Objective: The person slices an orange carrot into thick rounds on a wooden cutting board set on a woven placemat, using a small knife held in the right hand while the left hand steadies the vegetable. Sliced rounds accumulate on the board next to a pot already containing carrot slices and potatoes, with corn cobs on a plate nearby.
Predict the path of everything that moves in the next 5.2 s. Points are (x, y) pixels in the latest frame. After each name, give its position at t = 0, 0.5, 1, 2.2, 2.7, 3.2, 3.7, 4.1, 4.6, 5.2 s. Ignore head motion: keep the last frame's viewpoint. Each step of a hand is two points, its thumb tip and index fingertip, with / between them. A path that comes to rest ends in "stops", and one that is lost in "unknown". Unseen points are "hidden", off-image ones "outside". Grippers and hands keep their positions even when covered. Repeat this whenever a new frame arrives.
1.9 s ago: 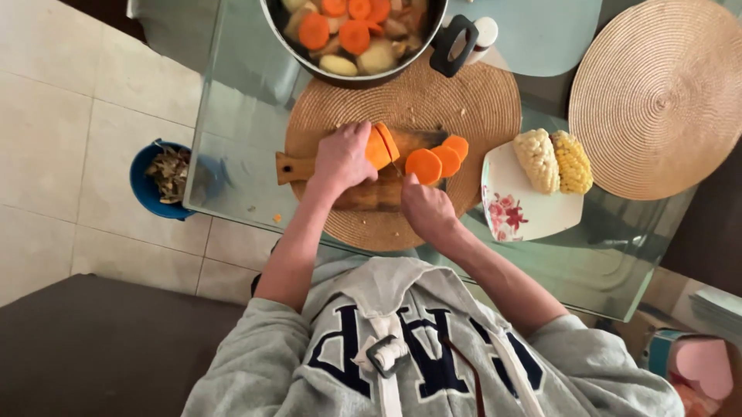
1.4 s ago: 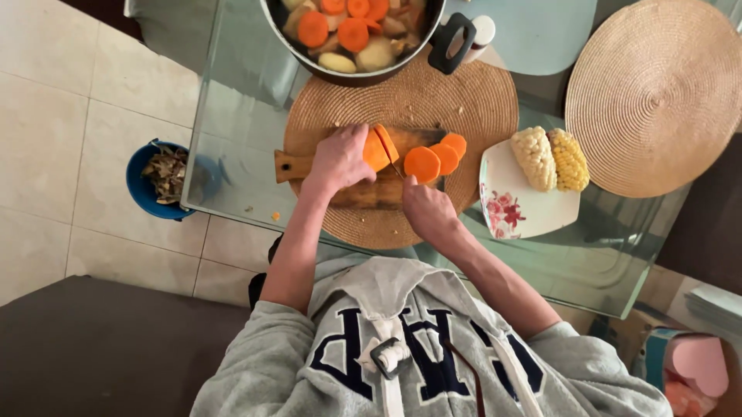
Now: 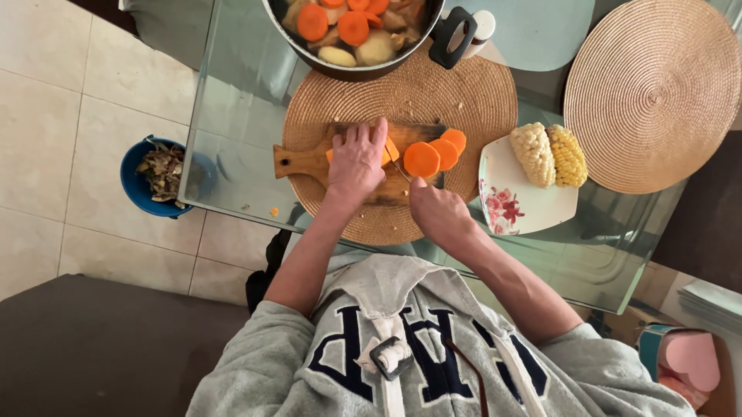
small knife with red handle: (406, 176) (404, 177) (406, 178) (405, 189) (398, 175) (398, 169) (426, 180) (430, 178) (423, 158) (441, 146)
thick carrot round: hidden hidden hidden hidden (389, 151) (392, 152) (396, 149) (397, 150) (396, 152) (417, 151)
left hand: (374, 162)/(380, 118) (377, 167)/(379, 118) (377, 171)/(377, 116) (383, 175)/(379, 128) (382, 173)/(377, 132) (393, 165)/(384, 128) (386, 165)/(388, 128) (386, 165)/(390, 130) (385, 168)/(391, 134) (388, 168)/(385, 122)
right hand: (418, 201)/(425, 196) (417, 200)/(421, 195) (412, 197)/(419, 194) (405, 206)/(419, 205) (402, 191)/(412, 191) (409, 191)/(410, 182) (423, 188)/(428, 185) (433, 186)/(439, 183) (408, 170)/(421, 140) (425, 154)/(429, 152)

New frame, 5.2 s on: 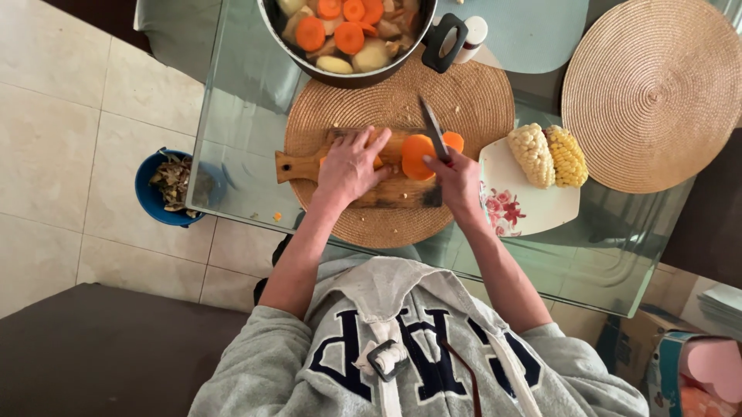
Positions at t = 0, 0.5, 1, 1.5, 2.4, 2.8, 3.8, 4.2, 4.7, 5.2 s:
small knife with red handle: (442, 151) (446, 158) (452, 156) (465, 158) (461, 158) (461, 155) (453, 163) (451, 164) (453, 170) (426, 182)
large peeled carrot: (351, 162) (351, 164) (364, 166) (364, 166) (364, 166) (364, 166) (370, 164) (369, 167) (372, 172) (372, 162)
left hand: (389, 173)/(386, 128) (386, 173)/(384, 127) (384, 178)/(403, 132) (412, 167)/(427, 132) (407, 167)/(433, 126) (403, 164)/(427, 120) (388, 179)/(395, 132) (402, 178)/(411, 135) (386, 181)/(406, 133) (383, 186)/(371, 137)
right hand: (425, 158)/(430, 157) (431, 167)/(439, 173) (440, 162)/(443, 169) (447, 166)/(463, 138) (449, 167)/(451, 151) (449, 164)/(452, 151) (432, 167)/(456, 147) (427, 170)/(450, 146) (435, 172)/(454, 153) (424, 187)/(426, 184)

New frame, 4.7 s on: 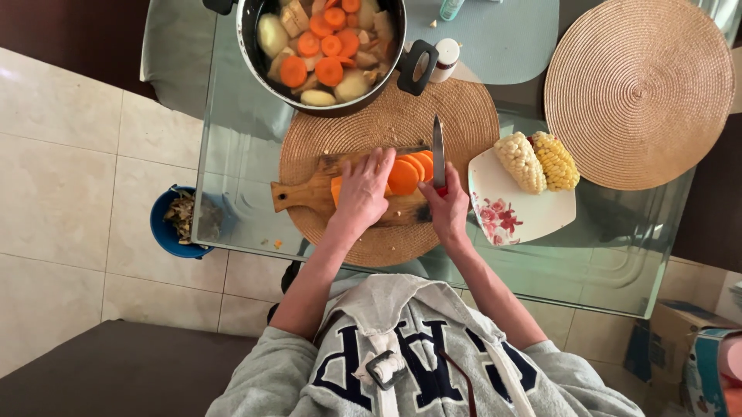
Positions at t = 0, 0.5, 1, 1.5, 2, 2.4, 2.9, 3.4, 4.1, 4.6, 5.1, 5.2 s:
small knife with red handle: (439, 180) (413, 193) (420, 208) (419, 202) (415, 190) (413, 188) (405, 186) (405, 186) (399, 190) stops
large peeled carrot: (361, 188) (360, 179) (356, 175) (356, 176) (358, 174) (358, 174) (356, 175) (356, 170) (354, 176) stops
left hand: (376, 196)/(389, 148) (374, 200)/(357, 155) (378, 198)/(357, 152) (377, 196)/(358, 152) (378, 191)/(356, 152) (374, 192)/(358, 152) (365, 186)/(355, 150) (371, 190)/(358, 147) (365, 189)/(362, 153) (370, 196)/(363, 158) stops
right hand: (421, 183)/(438, 163) (412, 198)/(414, 195) (418, 213)/(431, 215) (426, 214)/(434, 210) (420, 205)/(429, 198) (422, 203)/(426, 196) (415, 199)/(419, 194) (413, 201)/(416, 195) (413, 209)/(414, 199) (406, 208)/(411, 203) (398, 208)/(408, 202) (405, 209)/(409, 203)

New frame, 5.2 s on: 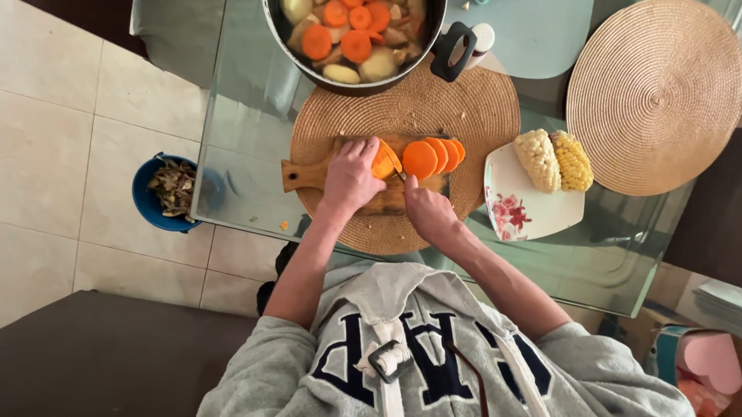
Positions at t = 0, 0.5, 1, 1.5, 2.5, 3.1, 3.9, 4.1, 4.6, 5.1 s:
left hand: (380, 183)/(374, 139) (383, 182)/(369, 132) (370, 162)/(369, 128) (364, 160)/(366, 125) (381, 170)/(366, 134) (369, 162)/(366, 130) (376, 172)/(366, 127) (377, 168)/(367, 130) (383, 179)/(373, 137) (385, 184)/(376, 136)

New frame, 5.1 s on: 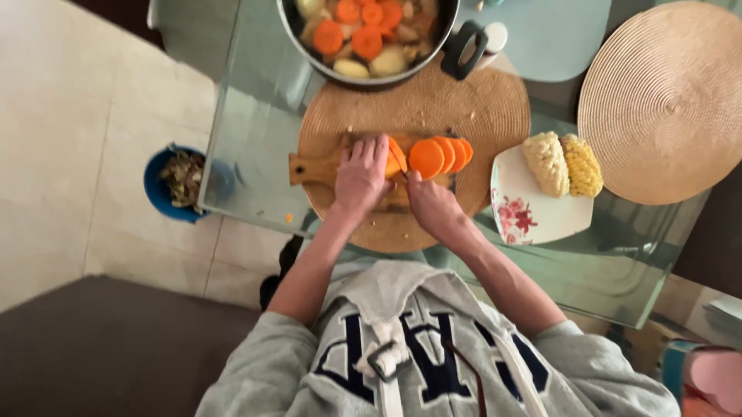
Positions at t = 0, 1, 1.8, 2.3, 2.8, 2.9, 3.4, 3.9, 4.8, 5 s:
small knife with red handle: (407, 177) (414, 182) (405, 174) (404, 172) (414, 184) (413, 181) (407, 174) (408, 175) (432, 168) (426, 162)
left hand: (390, 184)/(383, 136) (392, 183)/(386, 130) (392, 181)/(386, 129) (389, 166)/(389, 132) (391, 174)/(384, 132) (393, 176)/(385, 132) (397, 180)/(383, 133) (396, 175)/(390, 127) (392, 180)/(388, 131) (393, 183)/(392, 135)
right hand: (408, 188)/(419, 186) (418, 203)/(425, 192) (415, 195)/(417, 178) (412, 186)/(415, 180) (422, 201)/(427, 194) (421, 198)/(426, 192) (411, 190)/(411, 168) (406, 190)/(417, 181) (419, 177)/(431, 159) (411, 169)/(426, 143)

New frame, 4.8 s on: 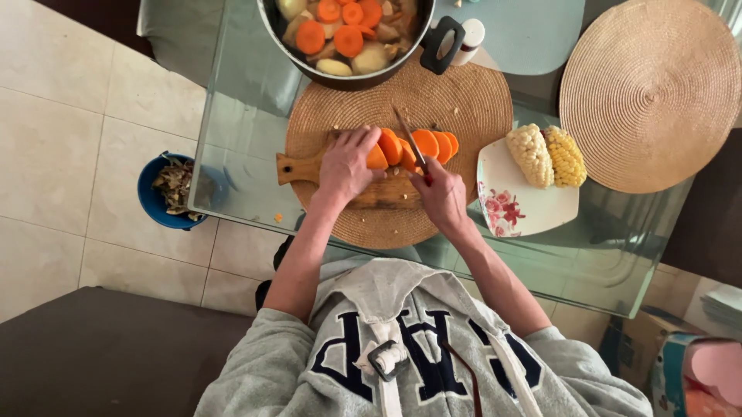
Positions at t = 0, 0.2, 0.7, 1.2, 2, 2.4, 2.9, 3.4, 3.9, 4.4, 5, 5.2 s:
small knife with red handle: (422, 164) (416, 159) (418, 158) (427, 157) (463, 156) (448, 159) (455, 162) (451, 154) (461, 160) (462, 160) stops
large peeled carrot: (357, 158) (359, 161) (362, 166) (363, 162) (358, 168) (361, 178) stops
thick carrot round: (423, 146) (423, 146) (423, 146) (423, 146) (423, 146) (427, 151) (428, 151) (431, 147) (433, 154) (431, 158) (431, 157) (436, 154)
thick carrot round: (390, 147) (393, 150) (398, 157) (403, 157) (400, 159) (403, 155) (403, 156) hidden hidden hidden hidden hidden
left hand: (384, 178)/(377, 130) (385, 181)/(382, 133) (377, 186)/(388, 149) (381, 179)/(380, 141) (381, 175)/(391, 139) (392, 161)/(398, 144) (387, 169)/(399, 137) (404, 170)/(416, 143) (414, 173)/(422, 151) (427, 191)/(440, 171) (427, 198)/(439, 184) (428, 198)/(443, 183)
right hand: (410, 174)/(421, 155) (401, 167)/(415, 140) (406, 166)/(420, 144) (415, 169)/(432, 145) (443, 158)/(455, 149) (427, 161)/(439, 152) (433, 163)/(450, 148) (430, 155)/(446, 136) (441, 156)/(451, 163) (440, 162)/(450, 158) (445, 156)/(451, 156) (448, 157)/(456, 157)

